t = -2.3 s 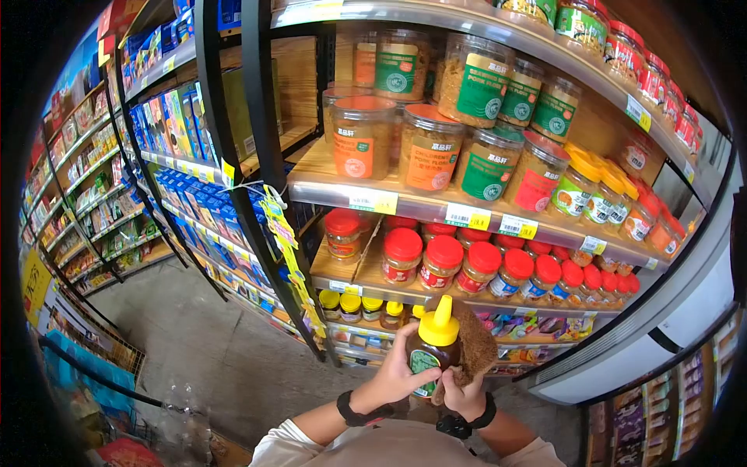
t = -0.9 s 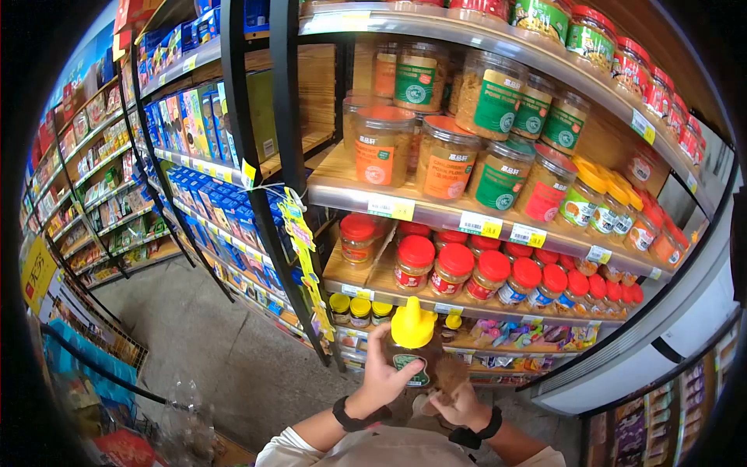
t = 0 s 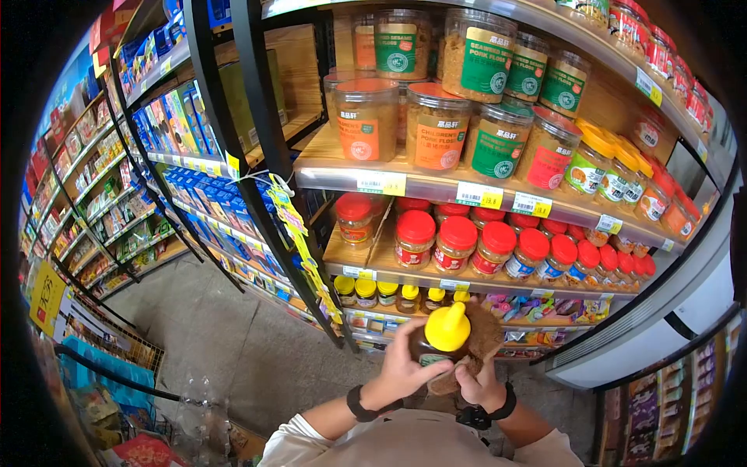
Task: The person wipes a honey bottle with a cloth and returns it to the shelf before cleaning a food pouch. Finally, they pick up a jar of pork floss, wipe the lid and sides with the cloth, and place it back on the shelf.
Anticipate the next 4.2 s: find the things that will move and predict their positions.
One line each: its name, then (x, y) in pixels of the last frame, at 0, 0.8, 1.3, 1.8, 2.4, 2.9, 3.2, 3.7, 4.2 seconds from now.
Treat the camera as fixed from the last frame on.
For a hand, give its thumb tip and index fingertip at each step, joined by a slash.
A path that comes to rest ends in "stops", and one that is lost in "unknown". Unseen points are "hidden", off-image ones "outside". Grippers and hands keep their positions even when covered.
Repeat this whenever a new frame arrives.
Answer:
honey squeeze bottle with yellow nozzle cap: (441, 342) (432, 320) (423, 333) (421, 323) (429, 331) (418, 345) (425, 342) (451, 341) (455, 342)
brown cleaning cloth: (480, 342) (457, 356) (447, 375) (456, 330) (454, 346) (468, 329) (479, 323) (482, 330) (469, 312)
left hand: (450, 365)/(423, 320) (424, 334)/(403, 290) (417, 366)/(446, 316) (426, 349)/(426, 305) (438, 363)/(433, 308) (406, 373)/(437, 311) (422, 375)/(430, 312) (458, 382)/(449, 316) (459, 378)/(447, 314)
right hand: (452, 368)/(461, 326) (446, 353)/(450, 328) (446, 351)/(435, 335) (441, 341)/(450, 319) (443, 365)/(449, 345) (465, 327)/(470, 309) (481, 323)/(483, 292) (457, 352)/(469, 300) (458, 359)/(468, 306)

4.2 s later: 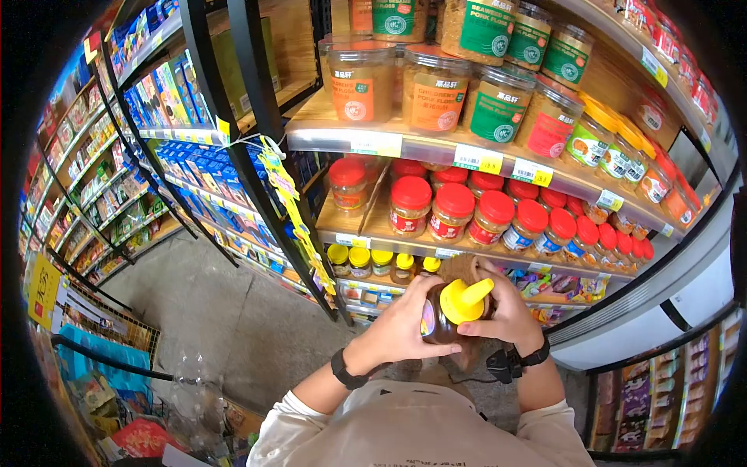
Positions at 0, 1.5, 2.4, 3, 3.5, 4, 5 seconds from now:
honey squeeze bottle with yellow nozzle cap: (452, 311) (414, 297) (410, 338) (410, 329) (405, 324) (405, 326) (411, 318)
brown cleaning cloth: (467, 278) (445, 297) (462, 311) (442, 309) (455, 332) (448, 314) (452, 329)
left hand: (456, 349)/(444, 280) (414, 322)/(400, 268) (413, 371)/(418, 303) (410, 372)/(416, 293) (414, 356)/(407, 288) (412, 365)/(412, 298) (424, 345)/(407, 288)
right hand: (456, 328)/(466, 272) (433, 314)/(438, 298) (494, 316)/(459, 286) (415, 349)/(423, 299) (425, 352)/(448, 334) (421, 351)/(424, 320) (434, 337)/(439, 321)

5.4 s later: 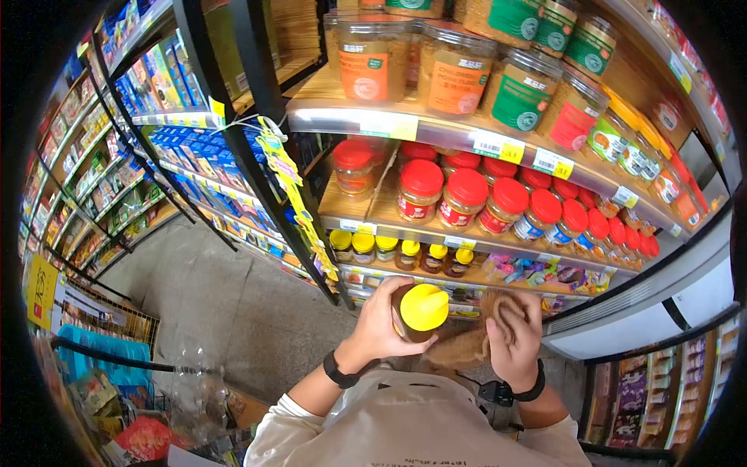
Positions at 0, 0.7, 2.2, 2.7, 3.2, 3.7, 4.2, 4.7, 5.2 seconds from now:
honey squeeze bottle with yellow nozzle cap: (418, 313) (438, 304) (512, 262) (501, 262) hidden hidden hidden hidden hidden
brown cleaning cloth: (484, 329) (467, 340) (546, 339) (541, 336) (541, 334) (537, 309) (510, 292) (479, 303) (482, 298)
pink spouted food pouch: hidden hidden hidden hidden hidden hidden hidden (509, 270) (526, 276)
left hand: (433, 337)/(409, 279) (447, 338)/(419, 284) (490, 279)/(487, 270) (485, 278)/(476, 272) (488, 273)/(477, 269) (528, 320)/(535, 299) (506, 293)/(501, 283) (484, 306)/(471, 293) (481, 298)/(473, 286)
right hand: (480, 327)/(487, 308) (458, 343)/(466, 322) (545, 339)/(549, 333) (550, 344)/(553, 337) (546, 338)/(549, 332) (542, 315)/(541, 308) (545, 286)/(545, 278) (508, 273)/(512, 271) (528, 279)/(530, 267)

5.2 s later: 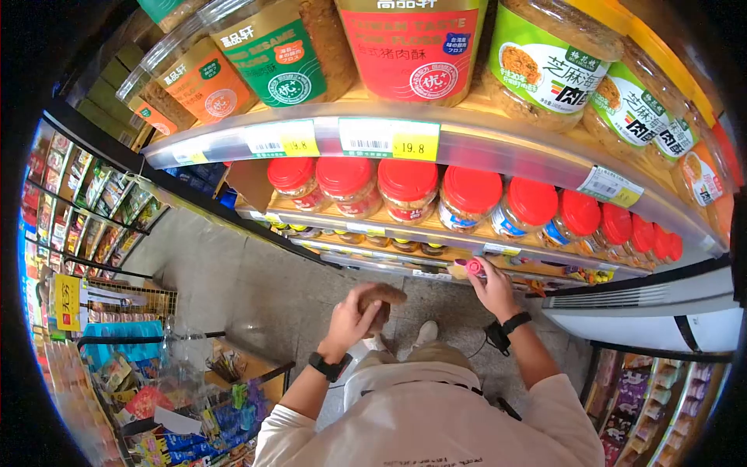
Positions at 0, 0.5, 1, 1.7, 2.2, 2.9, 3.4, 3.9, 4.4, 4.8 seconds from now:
brown cleaning cloth: (381, 304) (388, 305) (326, 351) (310, 305) (309, 280) (323, 309) (299, 329) (292, 334) (295, 314) (307, 321)
pink spouted food pouch: (468, 270) (420, 335) (368, 336) (372, 303) (352, 298) (351, 290) (356, 331) (339, 334) stops
left hand: (378, 304)/(370, 288) (393, 329)/(397, 300) (345, 323)/(354, 311) (337, 343)/(306, 306) (331, 314)/(302, 280) (313, 330)/(307, 315) (297, 353)/(288, 328) (293, 342)/(279, 317) (292, 311)/(287, 301) (330, 358)/(324, 322)
right hand: (470, 275)/(477, 258) (440, 308)/(432, 291) (392, 326)/(381, 300) (388, 291)/(367, 274) (368, 291)/(348, 272) (359, 293)/(347, 274) (354, 315)/(352, 304) (343, 330)/(343, 323) (358, 332)/(355, 320) (369, 311)/(359, 300)

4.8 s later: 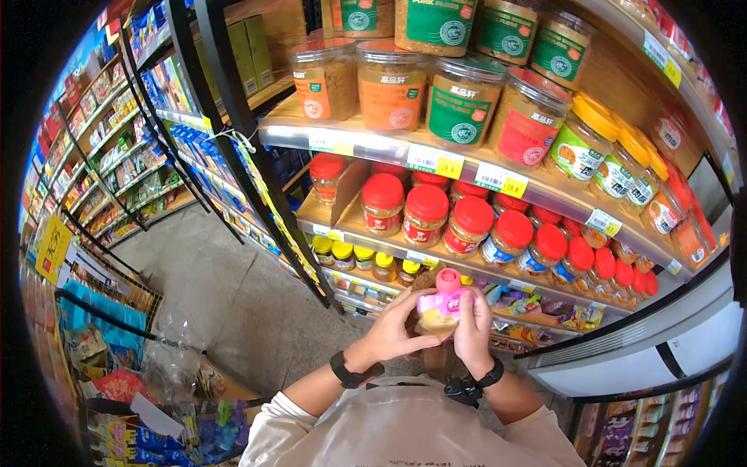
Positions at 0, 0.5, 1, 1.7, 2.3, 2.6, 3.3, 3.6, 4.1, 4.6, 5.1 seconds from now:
brown cleaning cloth: (421, 294) (440, 307) (464, 304) (464, 301) (469, 301) (461, 309) (544, 366) (541, 390) (539, 390) (535, 384) (518, 373)
pink spouted food pouch: (441, 307) (425, 328) (427, 307) (425, 301) (418, 315) (448, 328) (467, 309) (477, 303) (478, 297) (488, 294) (495, 295)
left hand: (436, 326)/(436, 296) (430, 341)/(431, 324) (430, 318)/(403, 277) (436, 324)/(423, 283) (423, 340)/(415, 312) (450, 350)/(440, 316) (468, 318)/(464, 308) (478, 306)/(479, 300) (479, 299)/(476, 292) (489, 300)/(484, 288) (458, 322)/(460, 317)
right hand: (463, 294)/(451, 289) (444, 324)/(429, 301) (428, 335)/(433, 294) (425, 326)/(428, 293) (456, 316)/(458, 291) (444, 367)/(434, 343) (539, 365)/(544, 360) (537, 390)/(539, 387) (531, 392)/(533, 386) (526, 387)/(529, 382) (513, 376)/(509, 377)

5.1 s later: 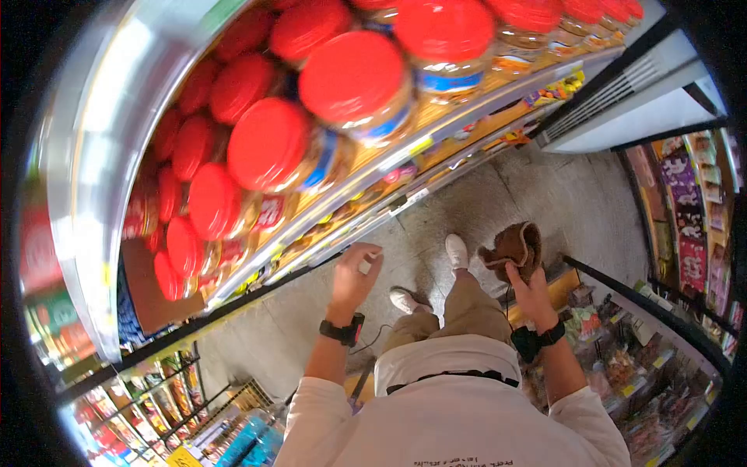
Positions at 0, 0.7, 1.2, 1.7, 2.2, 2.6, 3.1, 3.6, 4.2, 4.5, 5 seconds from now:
brown cleaning cloth: (514, 251) (293, 367) (292, 345) (290, 332) (280, 348) (289, 358) (288, 387) (278, 406) (310, 417) (340, 411) (380, 395)
left hand: (381, 257)/(377, 251) (297, 379)/(285, 367) (291, 366)/(288, 359) (295, 354)/(284, 347) (290, 365)/(290, 366) (307, 380)/(303, 375) (291, 394)/(284, 389) (273, 418)/(271, 415) (307, 422)/(297, 412) (328, 418)/(318, 411) (360, 399)/(346, 388)
right hand: (508, 266)/(506, 261) (305, 373)/(299, 355) (296, 338)/(299, 316) (285, 319)/(286, 301) (277, 334)/(287, 328) (290, 352)/(289, 340) (292, 386)/(287, 381) (292, 405)/(287, 395) (320, 421)/(318, 411) (363, 411)/(365, 398) (414, 396)/(415, 380)

